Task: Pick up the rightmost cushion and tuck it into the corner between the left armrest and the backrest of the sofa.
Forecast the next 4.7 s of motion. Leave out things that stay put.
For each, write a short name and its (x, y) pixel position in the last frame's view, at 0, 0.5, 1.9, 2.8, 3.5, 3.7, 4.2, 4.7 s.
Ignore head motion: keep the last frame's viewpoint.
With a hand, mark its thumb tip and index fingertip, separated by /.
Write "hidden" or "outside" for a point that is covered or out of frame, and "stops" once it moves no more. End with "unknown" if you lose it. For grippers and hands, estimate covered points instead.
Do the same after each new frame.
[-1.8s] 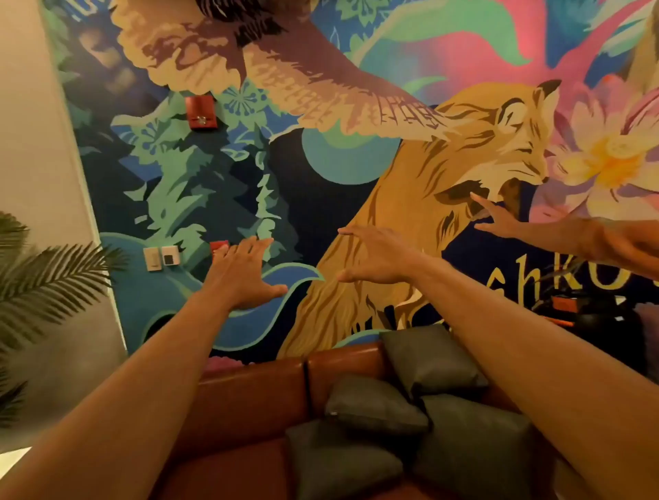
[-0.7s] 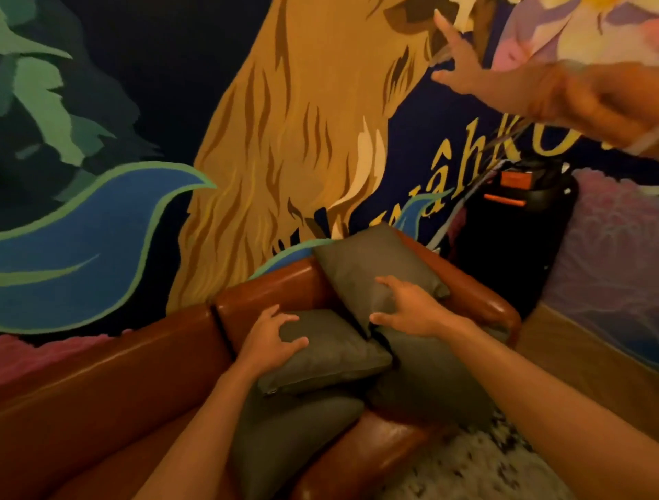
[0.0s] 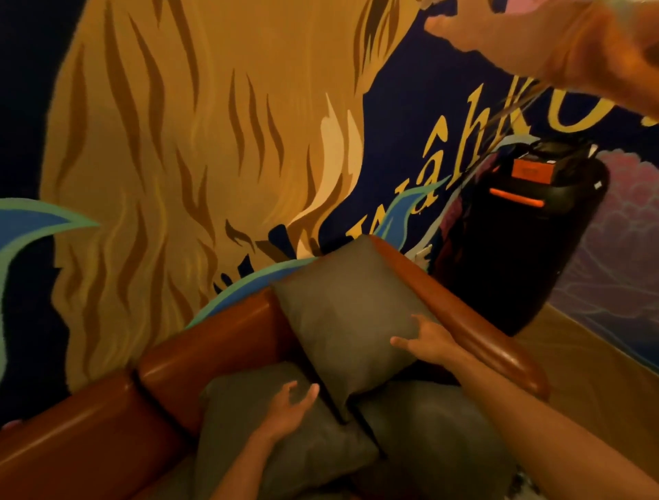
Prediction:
gray cushion: (350, 314) (357, 318) (260, 378) outside outside outside outside outside
left hand: (319, 387)/(297, 384) (333, 325)/(313, 335) (227, 451)/(215, 460) outside outside outside outside outside
right hand: (388, 338)/(412, 314) (384, 276)/(406, 258) (245, 355)/(258, 328) outside outside outside outside outside

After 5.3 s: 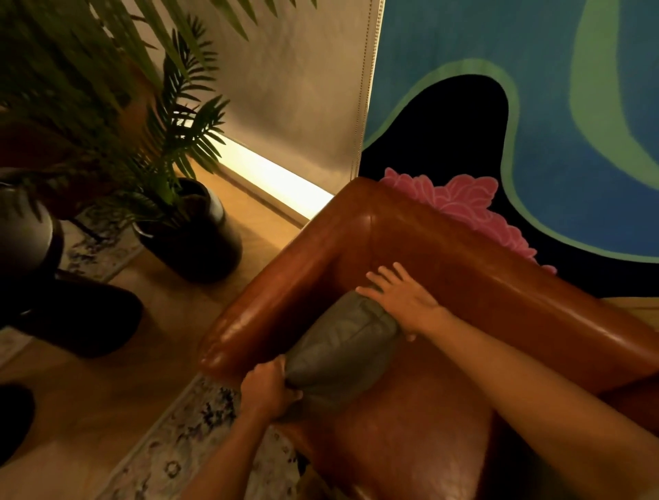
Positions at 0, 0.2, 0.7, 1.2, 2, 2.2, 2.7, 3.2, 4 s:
gray cushion: (340, 353) (325, 365) (293, 389) (334, 376) (318, 387) (325, 370) (337, 351) stops
left hand: (304, 395)/(291, 369) (299, 421)/(277, 367) (328, 362)/(308, 354) (305, 432)/(279, 395) (294, 409)/(280, 388) (303, 391)/(284, 369) (321, 374)/(297, 351) (307, 362)/(291, 346) (304, 395)/(292, 379)
right hand: (409, 339)/(357, 282) (376, 344)/(352, 316) (363, 388)/(331, 307) (376, 374)/(355, 325) (348, 359)/(326, 333) (351, 332)/(335, 317) (357, 309)/(339, 298) (357, 319)/(387, 281) (345, 282)/(373, 285)

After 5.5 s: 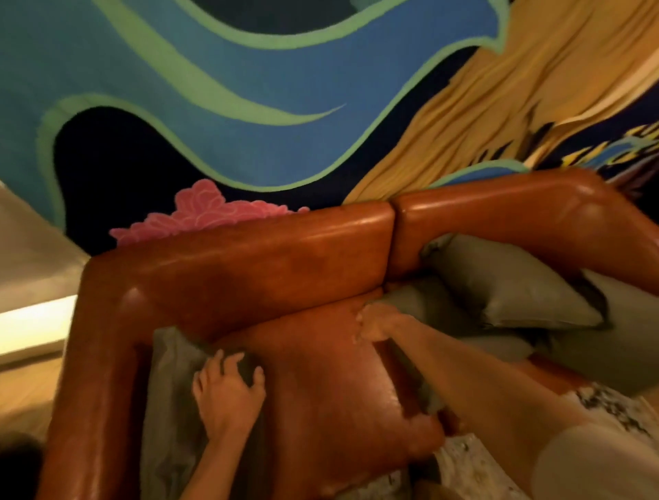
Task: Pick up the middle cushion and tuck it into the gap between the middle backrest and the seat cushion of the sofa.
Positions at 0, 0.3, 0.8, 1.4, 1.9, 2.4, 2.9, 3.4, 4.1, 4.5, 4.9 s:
gray cushion: (191, 423) (232, 403) stops
gray cushion: (505, 283) (505, 283) (505, 283) (560, 289) (491, 262) (474, 277) (436, 299) (453, 307) (399, 281) (322, 275) (317, 290)
left hand: (258, 375)/(239, 366) (350, 334)/(332, 334) (469, 326)/(449, 322) (509, 303)/(457, 279) (511, 294)/(444, 255) (534, 277)/(487, 251) (550, 291)/(543, 267) (468, 336)/(455, 263) (409, 284)/(393, 254) (324, 271)/(309, 242) (309, 280)/(298, 253)
right hand: (357, 333)/(364, 315) (466, 339)/(456, 291) (490, 308)/(472, 289) (593, 218)/(585, 209) outside (633, 237)/(621, 216) (611, 306)/(554, 234) (563, 317)/(523, 260) (461, 265)/(448, 238) (365, 253)/(356, 230) (351, 267)/(341, 240)

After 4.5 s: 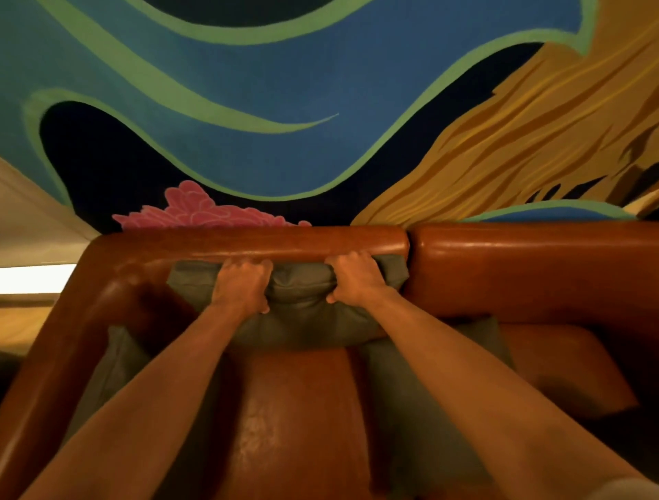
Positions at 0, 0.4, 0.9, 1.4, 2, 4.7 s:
gray cushion: (297, 304) (295, 313) (312, 325) (307, 322) (302, 315) (294, 324)
gray cushion: (432, 412) (432, 412) (432, 412) (432, 412) (432, 412) (472, 412)
left hand: (270, 312)/(265, 273) (267, 312)/(266, 278) (285, 325)/(286, 288) (286, 325)/(280, 282) (352, 310)/(329, 266) (455, 453)/(485, 482)
right hand: (324, 301)/(326, 268) (315, 309)/(319, 271) (331, 316)/(333, 280) (346, 318)/(347, 275) (381, 309)/(425, 279) outside

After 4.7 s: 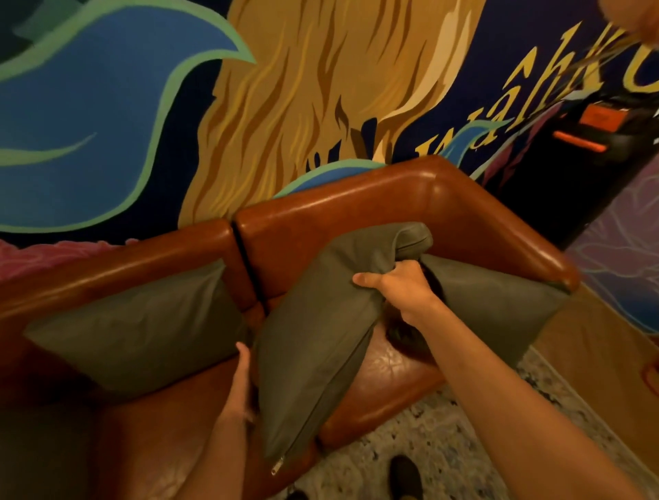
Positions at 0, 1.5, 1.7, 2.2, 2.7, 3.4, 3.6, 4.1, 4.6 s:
gray cushion: (319, 335) (343, 349) (335, 352) (340, 345) (333, 276) (334, 245) (334, 246) (333, 245) (341, 237)
left hand: (247, 338)/(289, 355) (301, 372)/(267, 320) (318, 404)/(300, 331) (307, 358)/(302, 332) (311, 285)/(301, 264) (317, 245)/(306, 230) (317, 247)/(305, 231) (335, 261)/(324, 211) (354, 244)/(341, 213)
right hand: (351, 281)/(362, 272) (354, 350)/(349, 330) (340, 359)/(332, 334) (372, 335)/(359, 314) (361, 263)/(353, 247) (359, 230)/(351, 218) (359, 230)/(351, 218) (359, 236)/(339, 203) (412, 232)/(420, 202)

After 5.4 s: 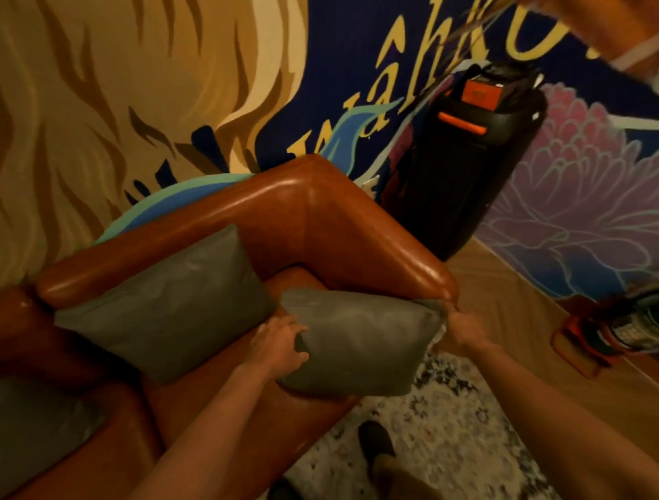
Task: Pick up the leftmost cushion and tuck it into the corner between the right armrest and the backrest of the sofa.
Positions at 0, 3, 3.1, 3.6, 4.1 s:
gray cushion: (358, 342) (330, 354) (352, 351) (352, 344) (318, 328)
left hand: (309, 355)/(307, 324) (277, 422)/(256, 341) (309, 403)/(287, 332) (308, 333)/(303, 319) (365, 289)/(364, 289)
right hand: (428, 349)/(440, 303) (352, 342)/(341, 312) (377, 342)/(369, 314) (341, 332)/(330, 282) (373, 339)/(384, 286)

